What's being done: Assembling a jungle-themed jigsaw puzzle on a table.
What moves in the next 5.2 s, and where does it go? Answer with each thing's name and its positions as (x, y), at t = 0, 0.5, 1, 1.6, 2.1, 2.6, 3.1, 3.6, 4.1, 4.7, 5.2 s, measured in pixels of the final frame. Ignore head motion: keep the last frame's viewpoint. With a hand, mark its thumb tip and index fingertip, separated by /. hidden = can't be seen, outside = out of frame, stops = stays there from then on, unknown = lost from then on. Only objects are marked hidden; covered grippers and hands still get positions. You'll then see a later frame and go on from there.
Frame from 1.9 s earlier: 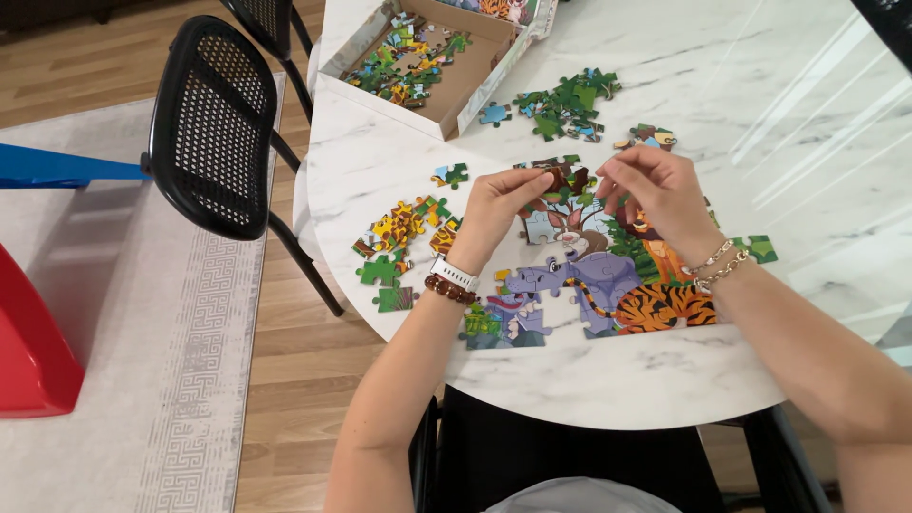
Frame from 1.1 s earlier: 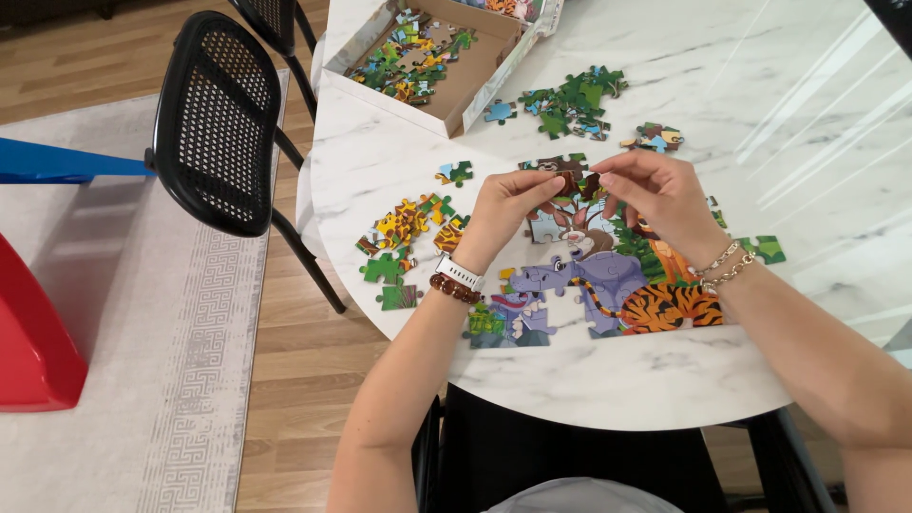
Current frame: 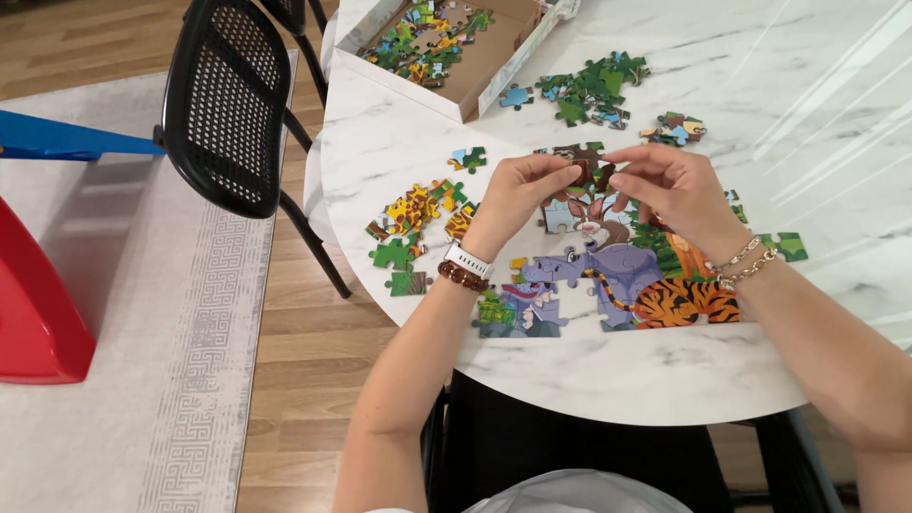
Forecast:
dark brown tree-trunk puzzle piece: (593, 177) (564, 202) (486, 234) (476, 247) (448, 255) (451, 262) (451, 262) (451, 262) (431, 259) (410, 246) (410, 246)
green and gray-brown corner puzzle piece: (408, 284) hidden hidden hidden hidden hidden hidden (373, 280) (372, 282) (387, 273) (387, 273)
left hand: (573, 171)/(579, 172) (540, 199)/(539, 203) (460, 232)/(466, 237) (451, 238)/(450, 238) (420, 246)/(416, 249) (446, 287)/(438, 256) (442, 304)/(425, 258) (419, 323)/(391, 284) (426, 332)/(405, 299) (427, 331)/(414, 301) (336, 223)/(317, 191)
right hand: (618, 181)/(606, 163) (599, 197)/(583, 179) (592, 196)/(577, 187) (584, 196)/(574, 188) (582, 200)/(573, 189) (582, 202)/(572, 193) (581, 203)/(572, 194) (593, 202)/(589, 185) (461, 317)/(437, 270) (475, 253)/(444, 229) (489, 123)/(476, 93)

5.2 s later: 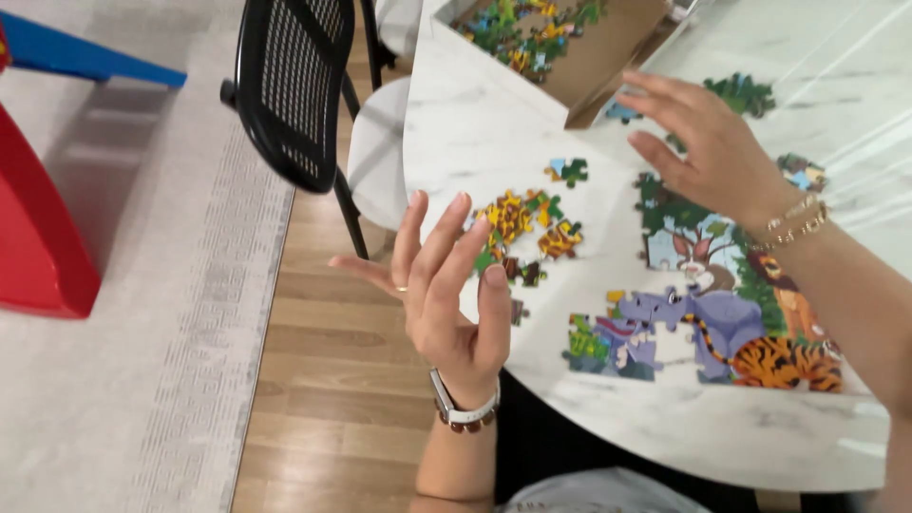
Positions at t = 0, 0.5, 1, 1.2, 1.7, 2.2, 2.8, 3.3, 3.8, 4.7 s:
dark green puzzle piece: hidden hidden hidden (575, 4) (610, 222) (639, 274) (597, 295) (590, 304) (593, 311) (676, 244)
left hand: (490, 260)/(482, 223) (526, 192)/(515, 160) (509, 186)/(504, 158) (503, 187)/(500, 160) (579, 236)/(577, 230) (612, 280)/(605, 278) (584, 325)/(584, 282) (575, 324)/(572, 285) (578, 329)/(574, 294) (605, 351)/(576, 304)
right hand: (633, 142)/(624, 102) (560, 28)/(559, 9) (526, 50)/(544, 21) (552, 19)/(563, 9) (627, 234)/(639, 237) (667, 287)/(668, 239) (625, 304)/(610, 277) (626, 313)/(604, 292) (621, 318)/(601, 295) (686, 248)/(670, 223)

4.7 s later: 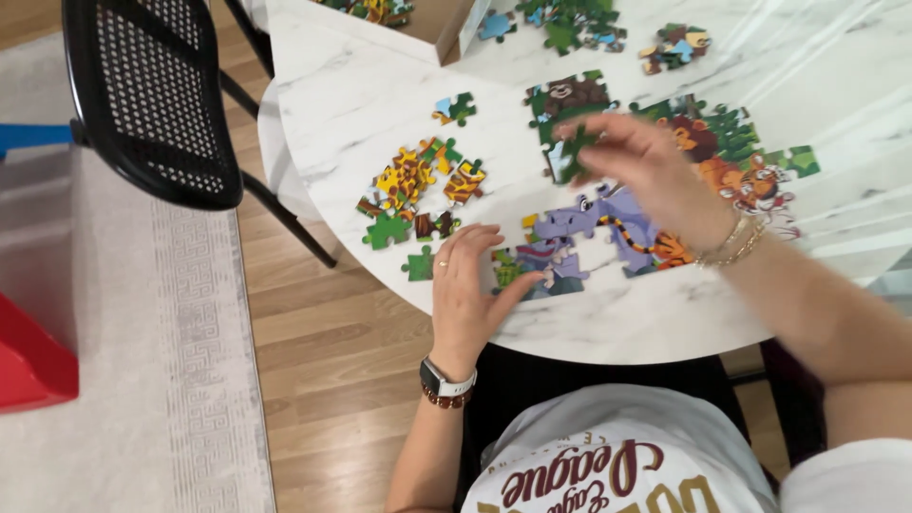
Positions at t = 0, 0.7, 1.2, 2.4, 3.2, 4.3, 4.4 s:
dark green puzzle piece: (576, 152) (577, 3) hidden hidden hidden hidden hidden
blue and brown puzzle piece: hidden hidden hidden outside (534, 42) (676, 64) (676, 64)
left hand: (537, 276)/(495, 240) (528, 207)/(511, 172) (503, 145)/(492, 119) (492, 153)/(471, 121) (504, 168)/(482, 137) (507, 184)/(491, 153) (505, 186)/(489, 153)
right hand: (586, 153)/(565, 133) outside outside outside (559, 12)/(513, 34) (693, 47)/(679, 53) (702, 35)/(686, 32)

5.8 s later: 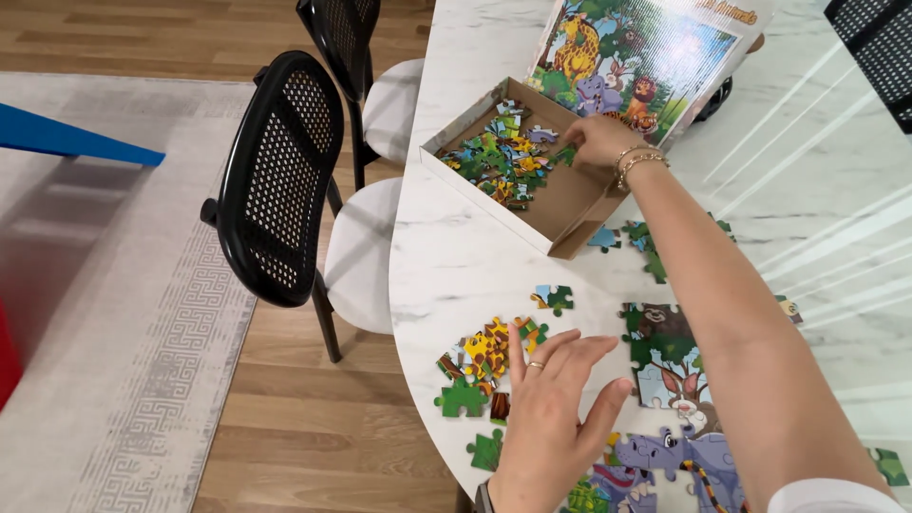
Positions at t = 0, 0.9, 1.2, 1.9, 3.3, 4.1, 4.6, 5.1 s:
green leafy edge puzzle piece: (566, 154) (703, 254) (768, 386) (657, 479) (545, 503) (549, 499) (534, 500) (534, 500)
green and gray-brown corner puzzle piece: (486, 452) (486, 452) (486, 452) (486, 452) (486, 452) (486, 452) (497, 453) (486, 478)
left hand: (625, 384)/(608, 346) (616, 390)/(606, 351) (648, 420)/(645, 383) outside/(678, 491) outside/(533, 482) outside/(540, 506) outside/(501, 450) (464, 509)/(493, 482)
right hand: (575, 167)/(571, 140) (726, 264)/(704, 232) (814, 409)/(785, 374) (698, 502)/(675, 457) outside/(568, 506) outside outside outside

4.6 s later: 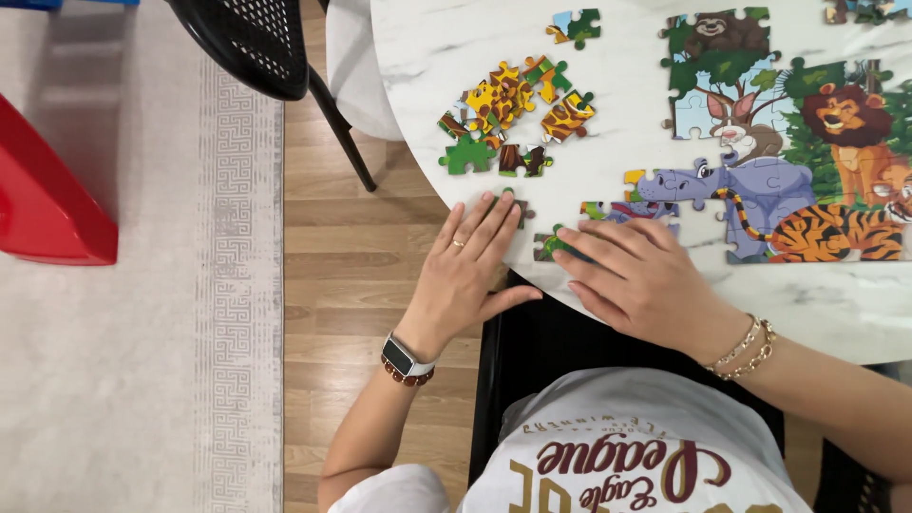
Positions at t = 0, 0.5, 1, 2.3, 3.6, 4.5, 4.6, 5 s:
green leafy edge puzzle piece: (554, 247) (554, 247) (554, 247) (564, 247) (608, 231) stops
green and gray-brown corner puzzle piece: (510, 211) (502, 239) (505, 245) (530, 248) (568, 236) (563, 224) stops
partly assembled jungle puzzle: (787, 165) (787, 165) (787, 165) (787, 165) (822, 147) (839, 143) stops
left hand: (540, 294)/(514, 206) (485, 269)/(509, 238) (490, 273)/(510, 245) (503, 283)/(530, 248) (631, 348)/(629, 237) (629, 340)/(630, 228) (628, 341)/(628, 230) (635, 341)/(619, 220)
right hand: (576, 283)/(559, 252) (579, 280)/(564, 256) (572, 270)/(566, 244) (584, 270)/(576, 245) (785, 262)/(800, 187) (808, 267)/(821, 187) (807, 270)/(822, 188) (806, 279)/(819, 193)

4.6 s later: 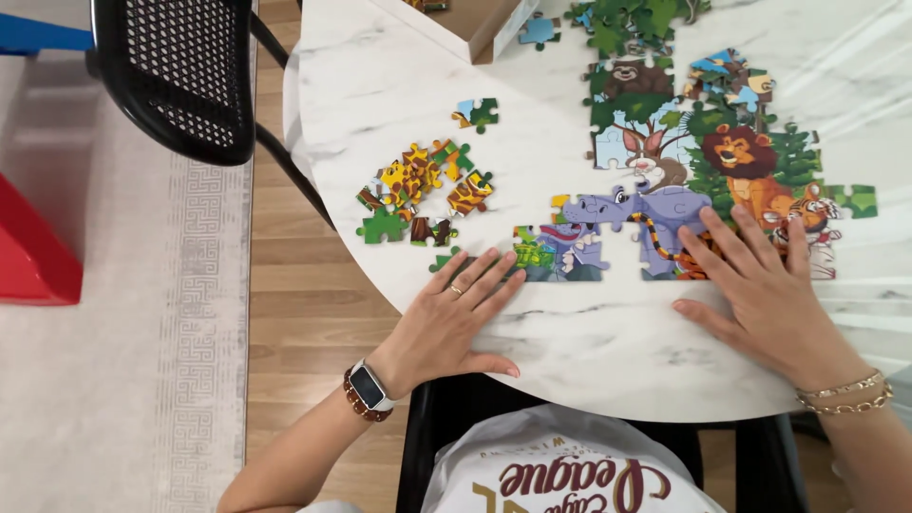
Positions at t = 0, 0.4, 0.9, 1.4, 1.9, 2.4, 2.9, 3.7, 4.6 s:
dark brown tree-trunk puzzle piece: (432, 231) (432, 231) (432, 231) (432, 231) (432, 231) (432, 231) (430, 214) (427, 189) (429, 191)
bright green puzzle piece: (383, 227) (383, 227) (383, 227) (383, 227) (383, 227) (386, 221) (431, 235) (489, 230) (498, 245)
left hand: (520, 374)/(519, 269) (523, 374)/(507, 261) (499, 364)/(464, 263) (515, 370)/(495, 269) (522, 362)/(496, 263) (387, 239)/(370, 210) (406, 239)/(409, 220) (436, 241)/(446, 205) (488, 307)/(491, 284)
right hand: (678, 307)/(686, 232) (677, 316)/(685, 237) (570, 350)/(561, 261) (544, 356)/(529, 267) (538, 361)/(520, 272) (544, 335)/(539, 257) (489, 279)/(474, 219) (505, 226)/(501, 213) (516, 239)/(524, 234)

